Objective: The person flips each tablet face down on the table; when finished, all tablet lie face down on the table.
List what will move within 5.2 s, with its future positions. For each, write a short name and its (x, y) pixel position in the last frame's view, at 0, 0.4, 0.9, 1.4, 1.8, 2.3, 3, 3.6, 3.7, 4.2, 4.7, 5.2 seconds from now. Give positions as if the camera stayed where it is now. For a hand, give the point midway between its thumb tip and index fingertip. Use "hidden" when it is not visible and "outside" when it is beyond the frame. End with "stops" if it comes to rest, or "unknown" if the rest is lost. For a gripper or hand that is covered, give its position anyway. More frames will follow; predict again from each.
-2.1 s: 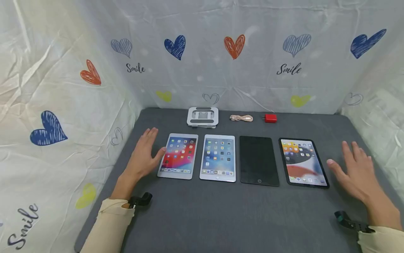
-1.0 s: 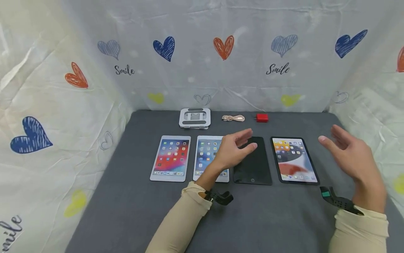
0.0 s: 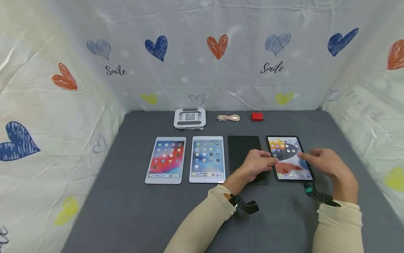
black-bezel tablet with gray back: (290, 158) (290, 158) (295, 158) (311, 155) (309, 153) (302, 152) (281, 157) (283, 158) (284, 159) (289, 159) stops
left hand: (274, 159) (276, 160) (281, 160) (288, 153) (296, 137) (292, 130) (270, 134) (267, 141) (268, 142) (270, 144) (266, 142) (239, 140)

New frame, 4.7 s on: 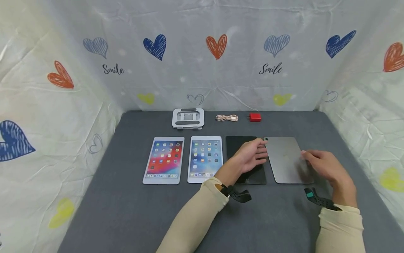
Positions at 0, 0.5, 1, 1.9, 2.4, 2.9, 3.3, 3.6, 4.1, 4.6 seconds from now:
black-screen tablet with dark gray back: (246, 160) (246, 160) (246, 160) (246, 160) (253, 158) (270, 157) (268, 155) (266, 154) (260, 154) (253, 153)
left hand: (264, 143) (238, 140) (225, 146) (228, 150) (233, 150) (247, 151) (256, 138) (260, 135) (256, 135) (245, 133)
right hand: (303, 152) (284, 149) (268, 152) (263, 153) (272, 146) (285, 144) (281, 139) (276, 137) (266, 135) (255, 136)

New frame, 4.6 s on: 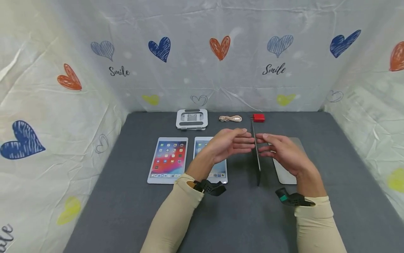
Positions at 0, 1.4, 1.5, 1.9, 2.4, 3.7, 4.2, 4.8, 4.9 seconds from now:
black-screen tablet with dark gray back: (256, 153) (249, 159) (250, 159) (253, 160) stops
left hand: (248, 133) (230, 144) (231, 145) (233, 147) (231, 148) (188, 156) (191, 156) (192, 156) (196, 157)
right hand: (258, 136) (265, 152) (266, 152) (269, 152) (270, 151) (229, 157) (229, 155) (232, 152) (232, 152)

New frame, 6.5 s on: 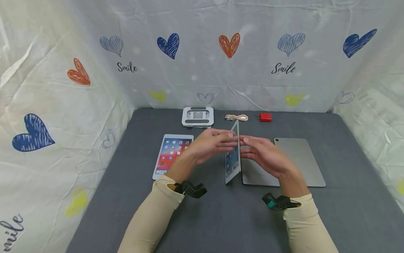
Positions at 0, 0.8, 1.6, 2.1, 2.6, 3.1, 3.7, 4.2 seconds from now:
white tablet with blue wallpaper and gold back: (233, 153) (217, 153) (216, 157) (218, 159) stops
left hand: (232, 135) (204, 134) (200, 146) (204, 149) (205, 150) (201, 148) (173, 144) (154, 144)
right hand: (240, 139) (229, 147) (234, 154) (236, 154) unknown

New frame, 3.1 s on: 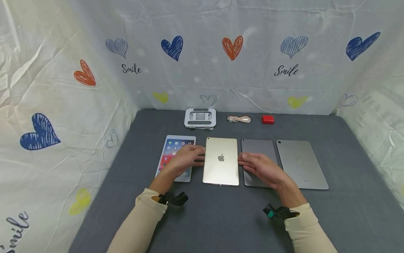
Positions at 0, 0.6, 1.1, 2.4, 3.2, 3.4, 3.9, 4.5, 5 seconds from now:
white tablet with red wallpaper and gold back: (176, 158) (176, 158) (176, 158) (178, 158) (197, 157) (201, 157) (197, 154) (187, 152) (178, 151)
left hand: (204, 149) (176, 145) (157, 145) (162, 151) (178, 149) (182, 146) (191, 136) (183, 133) (170, 132)
right hand: (240, 155) (230, 149) (207, 147) (198, 150) (210, 147) (213, 146) (206, 142) (187, 138) (181, 143)

